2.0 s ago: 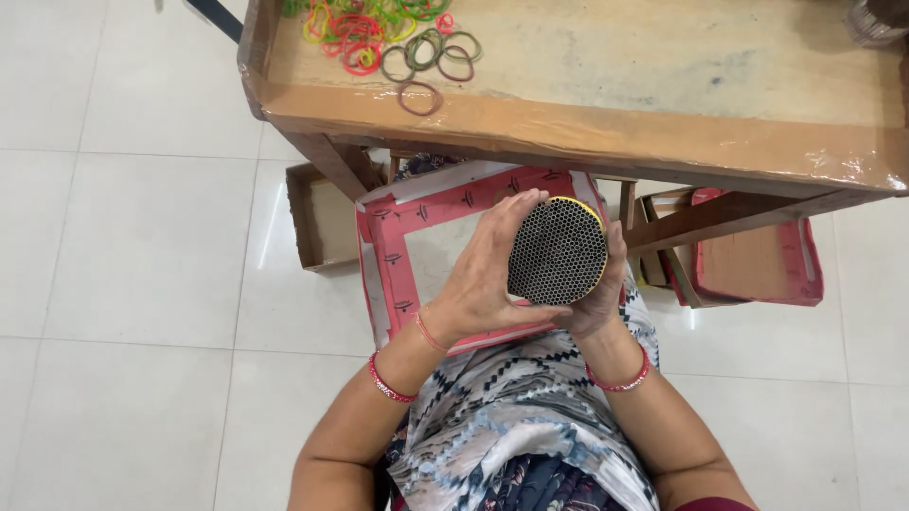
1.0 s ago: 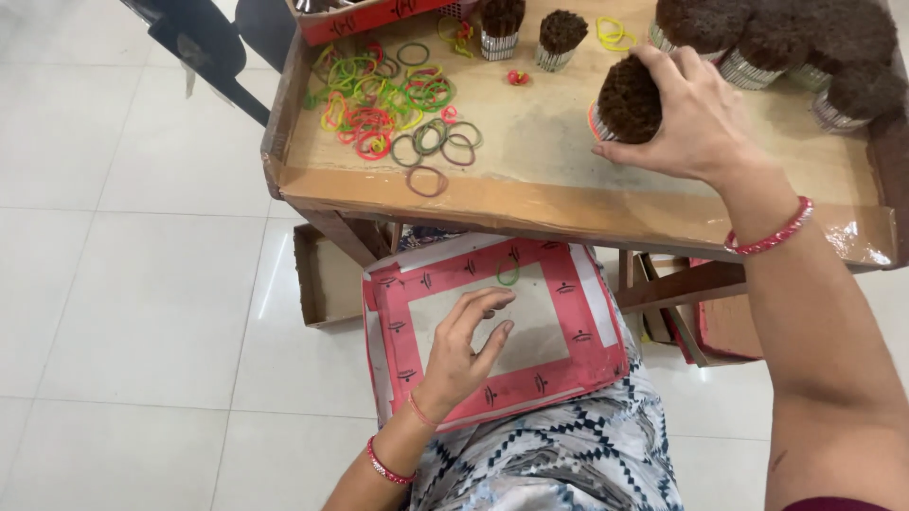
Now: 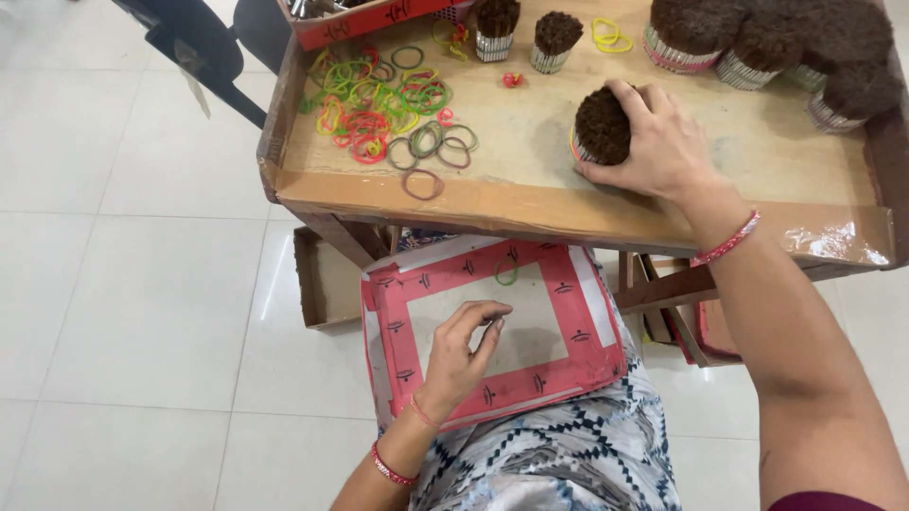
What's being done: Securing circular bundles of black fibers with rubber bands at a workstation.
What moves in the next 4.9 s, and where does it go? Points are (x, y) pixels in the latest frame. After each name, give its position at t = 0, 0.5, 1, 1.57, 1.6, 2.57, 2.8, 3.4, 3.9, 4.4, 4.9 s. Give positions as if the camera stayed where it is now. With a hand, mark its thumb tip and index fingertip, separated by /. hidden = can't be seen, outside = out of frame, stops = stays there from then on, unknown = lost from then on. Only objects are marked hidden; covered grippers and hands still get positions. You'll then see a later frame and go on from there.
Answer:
large round bundle of white tubes with dark brown fibers: (602, 128) (547, 322) (530, 346) (525, 349) (526, 350) (523, 350) (530, 347) (531, 348) (532, 349) (527, 340) (539, 344)
left hand: (500, 326)/(507, 312) (553, 377)/(500, 284) (544, 401)/(491, 305) (524, 415)/(479, 308) (522, 416)/(478, 308) (534, 409)/(488, 315) (539, 395)/(492, 308) (546, 390)/(500, 308) (548, 406)/(491, 309) (533, 410)/(487, 301) (534, 412)/(497, 310)
right hand: (583, 173)/(614, 82) (596, 317)/(536, 268) (593, 322)/(531, 302) (589, 323)/(514, 302) (588, 324)/(513, 303) (582, 325)/(520, 309) (583, 326)/(531, 313) (580, 331)/(523, 314) (585, 332)/(526, 308) (589, 329)/(535, 296) (601, 328)/(540, 285)

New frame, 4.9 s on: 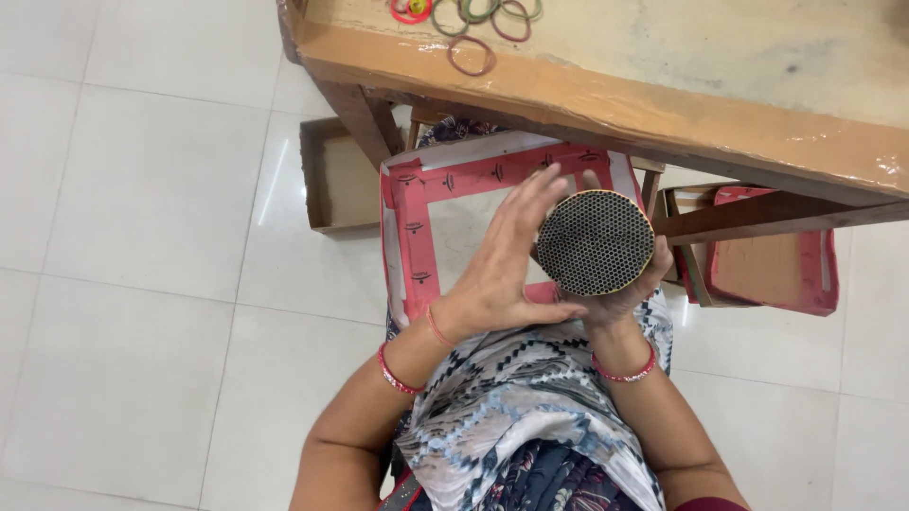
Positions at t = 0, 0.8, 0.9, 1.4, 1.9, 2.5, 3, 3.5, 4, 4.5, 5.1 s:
large round bundle of white tubes with dark brown fibers: (594, 243) (595, 247) (594, 247) (582, 249) (577, 256) (575, 255) (597, 249) (592, 251) (585, 252) (584, 251) (573, 257)
left hand: (580, 312)/(564, 191) (596, 309)/(548, 200) (593, 308)/(552, 203) (583, 310)/(546, 198) (573, 316)/(539, 194) (563, 313)/(563, 195) (592, 308)/(546, 200) (589, 310)/(552, 198) (576, 312)/(556, 195) (572, 313)/(553, 201) (566, 318)/(561, 200)
right hand: (667, 231)/(596, 183) (678, 246)/(607, 185) (674, 246)/(599, 186) (665, 231)/(570, 187) (653, 230)/(559, 202) (657, 236)/(571, 208) (672, 251)/(596, 191) (669, 247)/(588, 190) (676, 245)/(583, 195) (662, 234)/(577, 199) (647, 235)/(563, 208)

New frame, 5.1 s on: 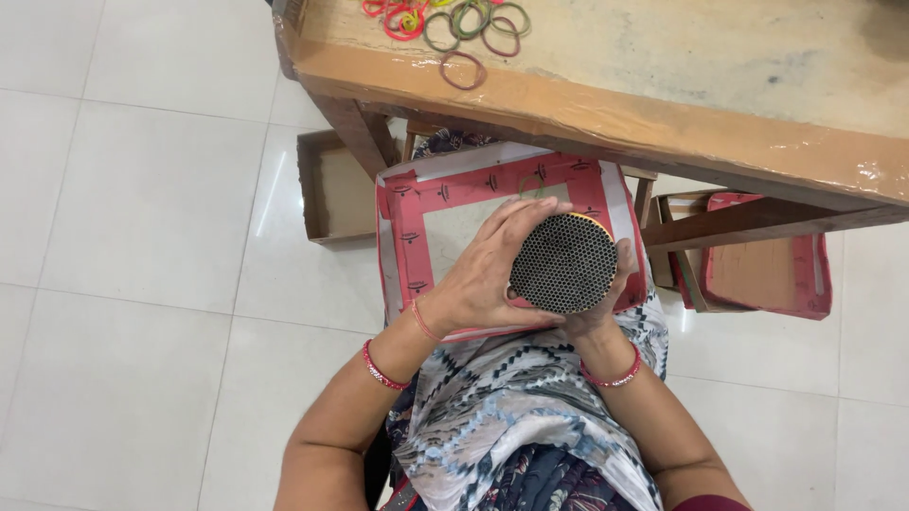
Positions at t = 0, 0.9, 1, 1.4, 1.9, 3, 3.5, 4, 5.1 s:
large round bundle of white tubes with dark brown fibers: (564, 263) (554, 260) (554, 258) (553, 261) (558, 255) (557, 256) (553, 257) (550, 263) (547, 273)
left hand: (557, 323)/(549, 207) (551, 319)/(525, 214) (555, 319)/(529, 207) (554, 318)/(540, 210) (552, 321)/(536, 208) (543, 313)/(502, 228) (547, 312)/(504, 217) (549, 323)/(516, 206) (541, 323)/(544, 223)
right hand: (636, 241)/(554, 216) (624, 235)/(548, 220) (622, 232)/(550, 218) (613, 230)/(546, 220) (623, 237)/(549, 219) (626, 237)/(534, 213) (622, 231)/(530, 212) (612, 251)/(550, 222) (606, 242)/(540, 227)

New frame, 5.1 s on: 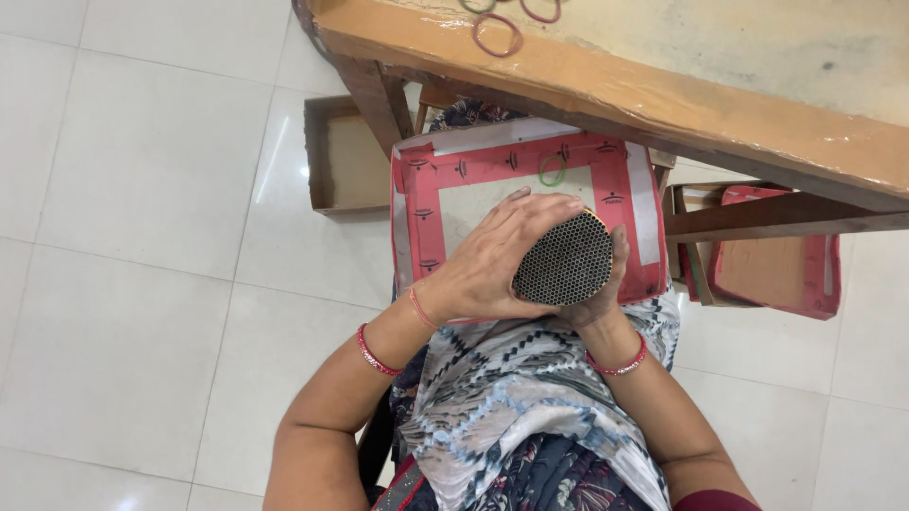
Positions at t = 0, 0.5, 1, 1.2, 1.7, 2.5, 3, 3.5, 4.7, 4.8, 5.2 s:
large round bundle of white tubes with dark brown fibers: (564, 258) (574, 251) (591, 252) (583, 249) (582, 252) (587, 247) (588, 246) (586, 248) (579, 248) stops
left hand: (557, 310)/(571, 206) (563, 311)/(536, 207) (569, 313)/(552, 198) (582, 311)/(545, 199) (573, 306)/(558, 193) (571, 308)/(569, 187) (577, 307)/(580, 189) (567, 308)/(579, 184) (561, 299)/(553, 192) stops
right hand: (626, 228)/(556, 208) (650, 228)/(557, 199) (662, 228)/(568, 190) (665, 235)/(578, 181) (666, 240)/(575, 191) (667, 239)/(586, 198) (670, 238)/(591, 194) (671, 236)/(595, 189) (668, 233)/(574, 194) (668, 235)/(574, 196) (670, 262)/(574, 196)

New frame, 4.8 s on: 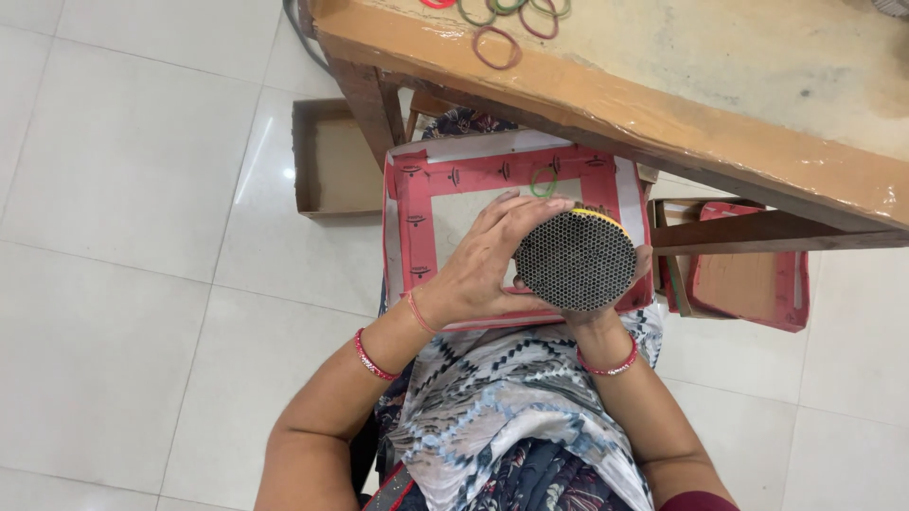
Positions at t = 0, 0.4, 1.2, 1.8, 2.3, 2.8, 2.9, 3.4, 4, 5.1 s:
large round bundle of white tubes with dark brown fibers: (575, 260) (575, 264) (768, 64) outside outside outside (810, 30) (697, 170) (668, 199) (663, 201)
yellow rubber band: hidden hidden hidden hidden hidden hidden outside (596, 106) (596, 153) (694, 266)
left hand: (557, 307)/(555, 204) (554, 311)/(553, 204) (531, 274)/(511, 174) (486, 187)/(479, 138) (392, 3)/outside outside outside (564, 98)/(578, 67) (595, 205)/(599, 92) (654, 300)/(661, 273)
right hand: (657, 249)/(568, 207) (660, 275)/(568, 208) (718, 106)/outside (700, 23)/outside (707, 27)/outside outside outside (818, 133)/(676, 96) (764, 199)/(660, 142) (766, 210)/(687, 164)

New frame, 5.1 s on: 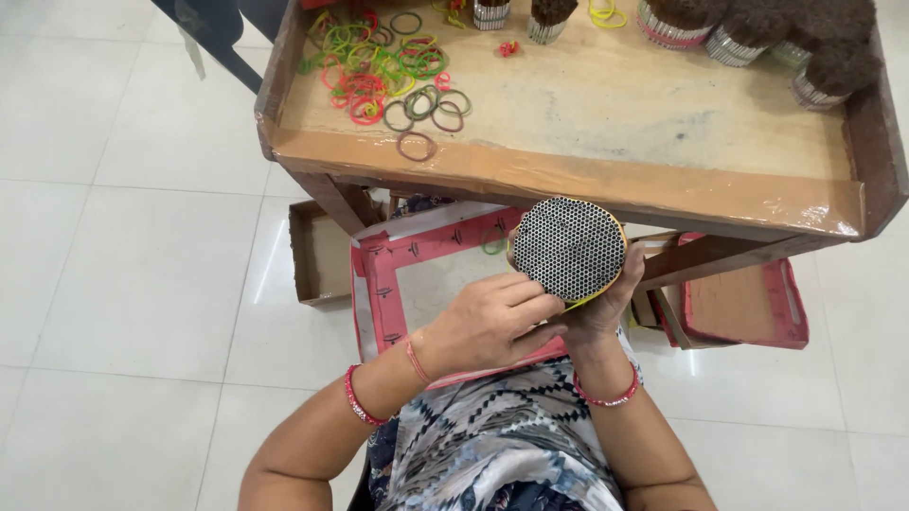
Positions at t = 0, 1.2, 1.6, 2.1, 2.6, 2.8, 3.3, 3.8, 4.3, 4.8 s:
large round bundle of white tubes with dark brown fibers: (568, 250) (586, 252) (550, 265) (525, 279) (584, 210) (621, 81) (611, 61) (609, 71) (590, 179) (560, 266)
yellow rubber band: (582, 301) (505, 264) (516, 275) (512, 254) hidden hidden hidden hidden hidden hidden
red rubber band: hidden hidden hidden hidden hidden hidden hidden hidden (398, 56) (499, 233)
left hand: (557, 335)/(556, 311) (539, 325)/(497, 201) (543, 333)/(508, 208) (515, 275)/(507, 217) (467, 212)/(474, 221) (471, 245)/(471, 246) (459, 249)/(460, 250) (322, 78)/(320, 68) (386, 53)/(374, 28) (485, 236)/(497, 207)
right hand: (645, 245)/(584, 217) (626, 296)/(608, 195) (529, 335)/(574, 221) (500, 330)/(518, 246) (581, 269)/(582, 152) (596, 145)/(618, 32) (586, 111)/(624, 24) (586, 106)/(627, 29) (639, 160)/(575, 120) (634, 234)/(533, 211)

